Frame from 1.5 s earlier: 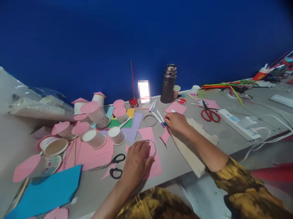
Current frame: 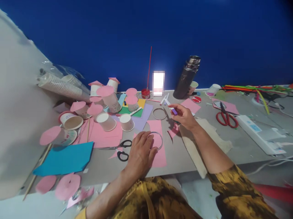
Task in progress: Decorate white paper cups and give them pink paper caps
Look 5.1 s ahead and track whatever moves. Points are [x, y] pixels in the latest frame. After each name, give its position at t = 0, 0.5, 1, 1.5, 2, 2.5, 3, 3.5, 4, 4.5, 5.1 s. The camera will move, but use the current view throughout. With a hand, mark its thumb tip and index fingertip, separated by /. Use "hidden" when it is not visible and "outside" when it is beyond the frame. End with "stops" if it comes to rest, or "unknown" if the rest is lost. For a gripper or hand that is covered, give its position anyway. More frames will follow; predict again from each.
white marker with purple cap: [171, 108] [168, 116] [163, 120] [159, 121] [160, 120] [173, 127] [179, 142] [179, 146] [178, 147] [175, 157] [163, 167]
left hand: [154, 146]/[156, 138] [159, 149]/[158, 142] [158, 150]/[158, 143] [158, 149]/[156, 145] [157, 149]/[155, 148] [158, 148]/[155, 147] [158, 148]/[158, 139] [158, 146]/[160, 138] [156, 146]/[160, 136] stops
right hand: [172, 115]/[168, 107] [170, 112]/[168, 115] [165, 115]/[164, 118] [160, 117]/[160, 120] [160, 115]/[161, 120] [174, 123]/[174, 128] [180, 139]/[178, 141] [180, 144]/[176, 145] [178, 146]/[174, 146] [174, 156]/[170, 156] [161, 165]/[157, 163]

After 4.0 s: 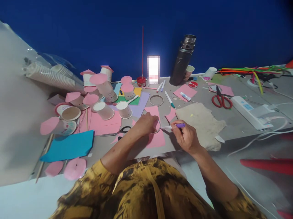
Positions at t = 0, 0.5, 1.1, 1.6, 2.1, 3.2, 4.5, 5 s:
grey tracing ring: [154, 125] [155, 126] [155, 127] [155, 126] hidden hidden [149, 125] [146, 123]
white marker with purple cap: [174, 127] [171, 134] [161, 143] [182, 132] [167, 105] [135, 119] [171, 101] [195, 115]
left hand: [154, 129]/[158, 121] [153, 129]/[157, 121] [153, 130]/[157, 120] [157, 130]/[157, 123] [158, 130]/[157, 123] [163, 140]/[163, 130] [154, 132]/[157, 128] [151, 130]/[148, 115]
right hand: [174, 126]/[170, 127] [171, 135]/[167, 135] [159, 144]/[155, 142] [182, 132]/[178, 131] [167, 101]/[166, 103] [129, 116]/[138, 118] [169, 95]/[169, 100] [199, 108]/[195, 112]

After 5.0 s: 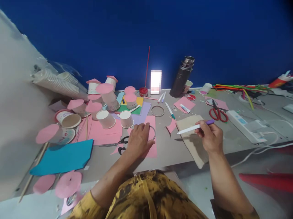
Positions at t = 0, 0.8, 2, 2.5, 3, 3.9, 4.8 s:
grey tracing ring: [148, 134] [102, 143] stops
white marker with purple cap: [196, 127] [162, 113] stops
pink paper sheet with curved cutouts: [149, 136] [149, 136] [144, 149] [119, 146] [114, 143] [106, 137] [131, 144]
black-handled scissors: [119, 144] [119, 144] [119, 144] [119, 144] [119, 144] [165, 145] [150, 155]
left hand: [152, 141]/[150, 125] [109, 148]/[106, 137] [150, 151]/[137, 164] [123, 150]/[106, 173] unknown
right hand: [200, 121]/[196, 124] [164, 118]/[162, 113] [185, 144]/[183, 150] [179, 118]/[178, 121] [142, 134]/[143, 136] [163, 155]/[163, 150] [148, 161]/[150, 167]

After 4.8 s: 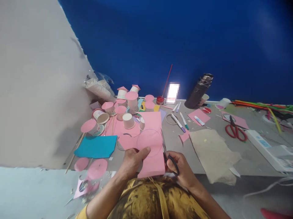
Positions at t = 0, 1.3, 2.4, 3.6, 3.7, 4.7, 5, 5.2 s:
pink paper sheet with curved cutouts: [149, 144] [148, 146] [146, 147] [143, 148] [143, 148] [141, 150] stops
black-handled scissors: [167, 156] [164, 158] [163, 159] [162, 161] [162, 161] [161, 164] stops
left hand: [150, 147]/[138, 159] [151, 148]/[132, 159] [146, 148]/[130, 159] unknown
right hand: [166, 161]/[165, 167] [164, 163]/[164, 172] [162, 166]/[161, 172] [161, 168]/[161, 176] [160, 169]/[161, 176] [158, 173]/[161, 178] stops

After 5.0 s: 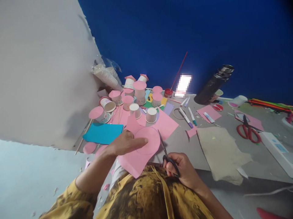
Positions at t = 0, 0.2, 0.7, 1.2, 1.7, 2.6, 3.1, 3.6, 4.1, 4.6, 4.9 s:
pink paper sheet with curved cutouts: [146, 141] [146, 141] [144, 143] [144, 144] [142, 146] [141, 149] [141, 150] [141, 149] [157, 135] [165, 121] [168, 120]
black-handled scissors: [167, 157] [166, 156] [166, 158] [166, 158] [165, 160] [165, 162] [165, 163] [166, 162] [181, 131] [184, 132] [182, 146]
left hand: [149, 141]/[127, 144] [148, 141]/[127, 144] [148, 143]/[127, 146] [147, 144]/[128, 146] [147, 147]/[124, 146] [147, 151]/[123, 147] [145, 152]/[124, 144] [144, 155]/[126, 143] [167, 135]/[152, 126] [174, 128]/[169, 134] [174, 124]/[172, 117]
right hand: [164, 164]/[166, 170] [164, 164]/[166, 170] [161, 167]/[166, 171] [162, 166]/[166, 172] [161, 170]/[168, 174] [161, 172]/[168, 176] [161, 176]/[168, 178] [162, 173]/[171, 178] [168, 138]/[171, 135] [173, 134]/[172, 135] [185, 154]/[172, 152]

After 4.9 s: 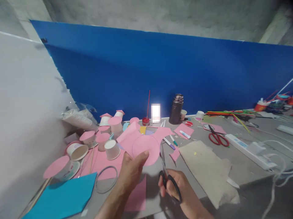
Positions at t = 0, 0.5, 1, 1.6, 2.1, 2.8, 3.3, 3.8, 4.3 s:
pink paper sheet with curved cutouts: [144, 148] [144, 154] [144, 154] [143, 155] [142, 157] [142, 158] [143, 161] [143, 162] [143, 164]
black-handled scissors: [165, 173] [166, 180] [166, 180] [164, 179] [165, 182] [165, 183] [165, 185] [166, 187] [166, 189]
left hand: [149, 150]/[148, 143] [150, 157]/[145, 144] [148, 158]/[145, 161] [146, 160]/[142, 162] [148, 159]/[144, 150] [147, 160]/[143, 147] [146, 164]/[141, 154] [145, 166]/[144, 155] [144, 168]/[140, 154]
right hand: [166, 182]/[160, 188] [167, 190]/[162, 198] [165, 189]/[162, 198] [164, 189]/[161, 199] [165, 193]/[164, 204] [165, 195]/[165, 206] [165, 195]/[164, 206] [166, 200]/[165, 210] [166, 201]/[166, 212]

